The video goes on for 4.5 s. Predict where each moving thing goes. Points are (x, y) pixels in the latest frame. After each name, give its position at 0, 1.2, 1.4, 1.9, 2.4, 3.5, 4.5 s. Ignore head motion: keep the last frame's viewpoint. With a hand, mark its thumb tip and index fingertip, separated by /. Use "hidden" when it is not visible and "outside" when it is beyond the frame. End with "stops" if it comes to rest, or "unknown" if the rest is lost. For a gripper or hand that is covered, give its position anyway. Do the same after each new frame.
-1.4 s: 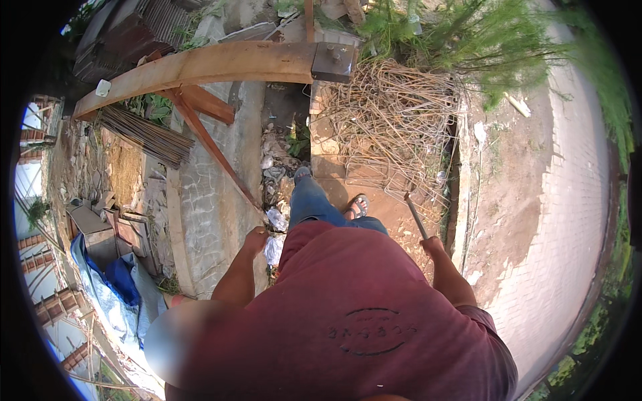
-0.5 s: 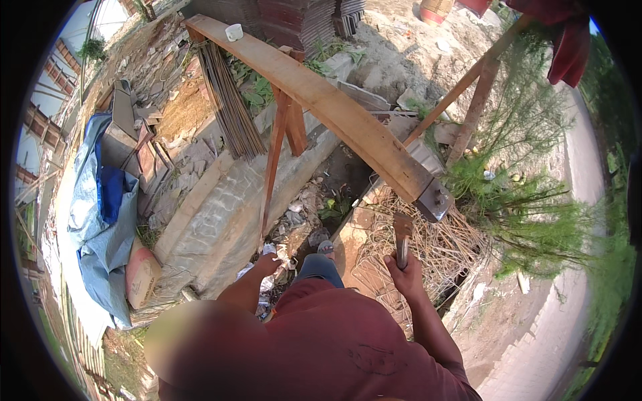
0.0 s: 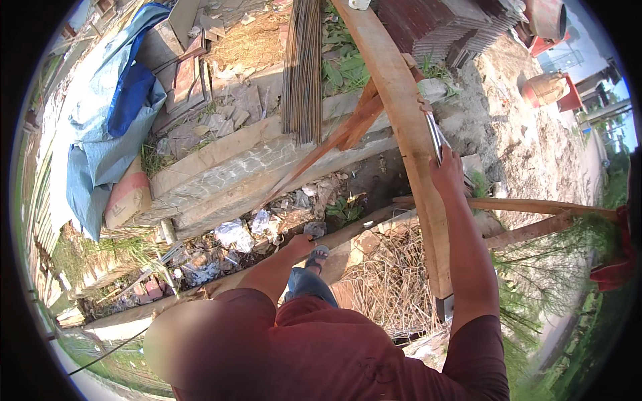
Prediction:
chrome-handled rebar bending tool: (435, 135) (433, 140) (429, 138) (425, 135) (408, 140) (451, 330) (439, 376)
thin steel rebar rod: hidden (323, 69) (324, 73) (315, 107) (304, 181) (446, 249) (439, 219)
left hand: (315, 244)/(310, 240) (323, 134)/(318, 132) (327, 170)/(322, 167) (328, 231)/(328, 235) (317, 270)/(316, 274) (386, 296)/(389, 278) (443, 214)/(439, 192)
right hand: (432, 161)/(443, 153) (427, 173)/(444, 153) (425, 172)/(442, 151) (425, 158)/(437, 148) (409, 163)/(418, 161) (449, 333)/(453, 332) (435, 373)/(440, 374)

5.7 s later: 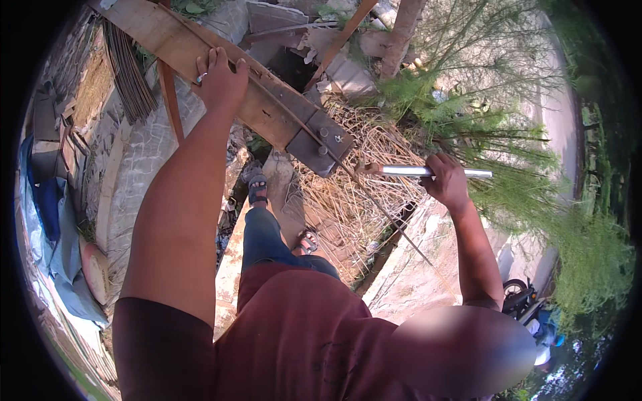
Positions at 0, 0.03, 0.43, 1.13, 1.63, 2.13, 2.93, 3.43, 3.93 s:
chrome-handled rebar bending tool: (421, 171) (419, 167) (403, 139) (400, 143) (402, 130) (403, 123) (395, 120) (400, 124) (400, 132)
thin steel rebar rod: (293, 116) (290, 114) (293, 112) (296, 108) (300, 116) (302, 112) (301, 111) (299, 100) (306, 171)
left hand: (238, 63)/(217, 48) (238, 62)/(216, 48) (238, 60)/(218, 45) (242, 57)/(218, 43) (319, 179)/(318, 166) (372, 178)/(378, 192) (357, 166)/(364, 177) (363, 179)/(365, 187) (358, 328)/(354, 335)
right hand: (425, 176)/(433, 169) (422, 171)/(429, 165) (399, 135)/(406, 133) (399, 141)/(393, 136) (396, 132)/(398, 129) (401, 126)/(399, 120) (390, 124)/(391, 118) (426, 133)/(432, 129) (426, 161)/(438, 152)

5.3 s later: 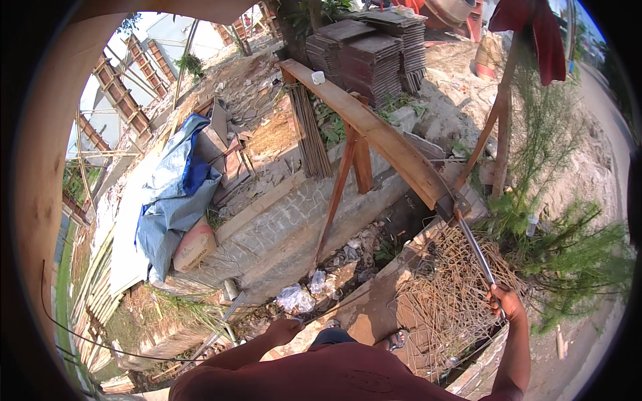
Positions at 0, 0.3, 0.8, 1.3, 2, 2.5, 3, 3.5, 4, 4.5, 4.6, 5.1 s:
chrome-handled rebar bending tool: (478, 256) (470, 264) (471, 267) (471, 264) (487, 242) (526, 224) (521, 161) (511, 186) (487, 203) (481, 213) stops
thin steel rebar rod: (450, 197) (454, 197) (441, 203) (442, 196) (452, 211) (475, 146) (449, 142) (446, 176) (461, 153) (444, 192) stops
left hand: (303, 328)/(294, 330) (294, 291)/(290, 293) (303, 263)/(300, 263) (341, 271)/(338, 271) (336, 277)/(332, 275) (331, 278)/(326, 278) (324, 279)/(322, 288) (349, 280)/(345, 289) (347, 260)/(340, 268) (339, 226)/(332, 230) (348, 216)/(343, 220) (388, 208)/(384, 214)
right hand: (494, 284)/(491, 298) (473, 295)/(469, 307) (470, 288)/(464, 301) (472, 288)/(471, 302) (481, 284)/(482, 295) (493, 265)/(494, 274) (513, 216)/(516, 223) (509, 239)/(516, 237) (487, 242)/(494, 248) (473, 248)/(479, 259) (470, 245)/(476, 255) (471, 242)/(478, 251)

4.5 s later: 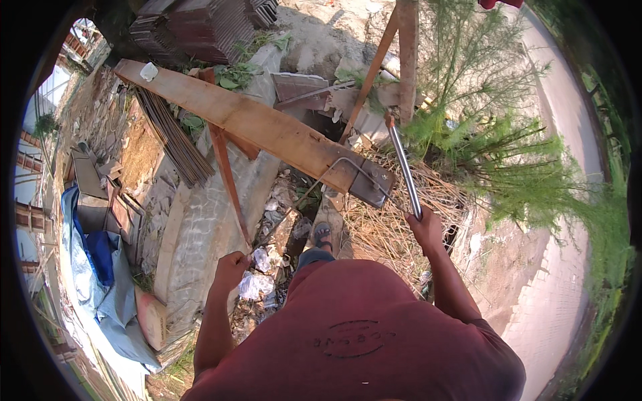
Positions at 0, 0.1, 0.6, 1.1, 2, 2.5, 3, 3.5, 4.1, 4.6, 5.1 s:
chrome-handled rebar bending tool: (404, 167) (401, 167) (401, 163) (401, 171) (426, 174) (447, 196) (435, 176) (435, 167) (436, 185) (411, 226) (407, 230)
thin steel rebar rod: (349, 161) (347, 160) (346, 164) (347, 165) (347, 166) (347, 163) (347, 163) (345, 156) (357, 165) (355, 180) (354, 163)
left hand: (251, 258)/(247, 263) (254, 244)/(251, 247) (290, 211)/(289, 217) (287, 209)/(284, 215) (284, 207)/(284, 214) (284, 205)/(283, 213) (284, 205)/(282, 213) (284, 203)/(274, 194) (403, 319)/(399, 318) (293, 295)/(289, 294) (273, 297)/(266, 301)
right hand: (409, 215)/(419, 221) (404, 213)/(414, 218) (405, 213)/(416, 217) (405, 219)/(413, 220) (439, 218)/(448, 221) (471, 188)/(474, 188) (455, 157)/(455, 153) (456, 164)/(458, 160) (461, 194)/(460, 192) (426, 246)/(435, 243) (429, 261)/(435, 262)

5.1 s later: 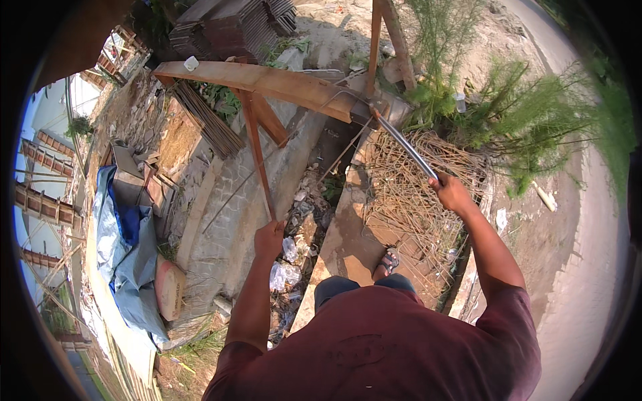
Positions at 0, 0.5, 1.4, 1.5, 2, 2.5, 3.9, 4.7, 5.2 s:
chrome-handled rebar bending tool: (408, 148) (397, 166) (416, 150) (417, 153) (410, 161) (432, 143) (437, 84) (391, 87) (386, 87)
thin steel rebar rod: (353, 93) (352, 94) (355, 92) (356, 94) (361, 94) (366, 87) (260, 86) (270, 86) (264, 78)
left hand: (285, 222)/(278, 229) (267, 199)/(261, 205) (324, 175)/(323, 179) (324, 176)/(322, 179) (333, 164)/(332, 165) (329, 154)/(324, 161) (241, 122)/(253, 124) (257, 98)/(258, 104) (282, 86)/(270, 77)
right hand: (434, 177)/(443, 185) (411, 198)/(409, 213) (440, 182)/(442, 198) (439, 185)/(440, 201) (422, 198)/(427, 209) (432, 192)/(441, 197) (440, 134)/(446, 137) (397, 127)/(408, 129) (385, 120)/(391, 123)

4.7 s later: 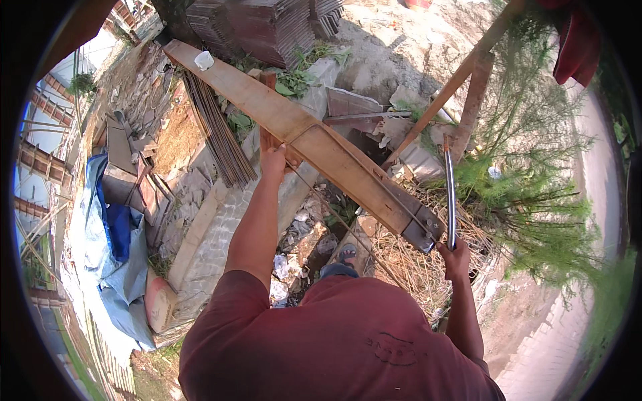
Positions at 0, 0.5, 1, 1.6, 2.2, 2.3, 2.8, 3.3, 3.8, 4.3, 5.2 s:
chrome-handled rebar bending tool: (450, 192) (446, 192) (476, 239) (445, 208) (518, 183) (502, 183) (434, 232) (510, 168) (461, 213) (459, 213) (477, 248)
thin steel rebar rod: (304, 132) (302, 121) (300, 117) (303, 125) outside outside (200, 201) (225, 20) (304, 136) (306, 119) (296, 126)
left hand: (285, 145)/(284, 150) (320, 140)/(306, 120) (315, 136)/(301, 117) (293, 125)/(287, 121) unknown
right hand: (441, 246)/(450, 250) (433, 240)/(437, 239) (481, 277)/(488, 286) (446, 260)/(451, 263) (481, 227)/(483, 227) (471, 224)/(473, 222) (415, 266)/(420, 264) (483, 217)/(488, 217) (453, 261)/(460, 260) (445, 258)/(454, 264) (508, 251)/(513, 250)

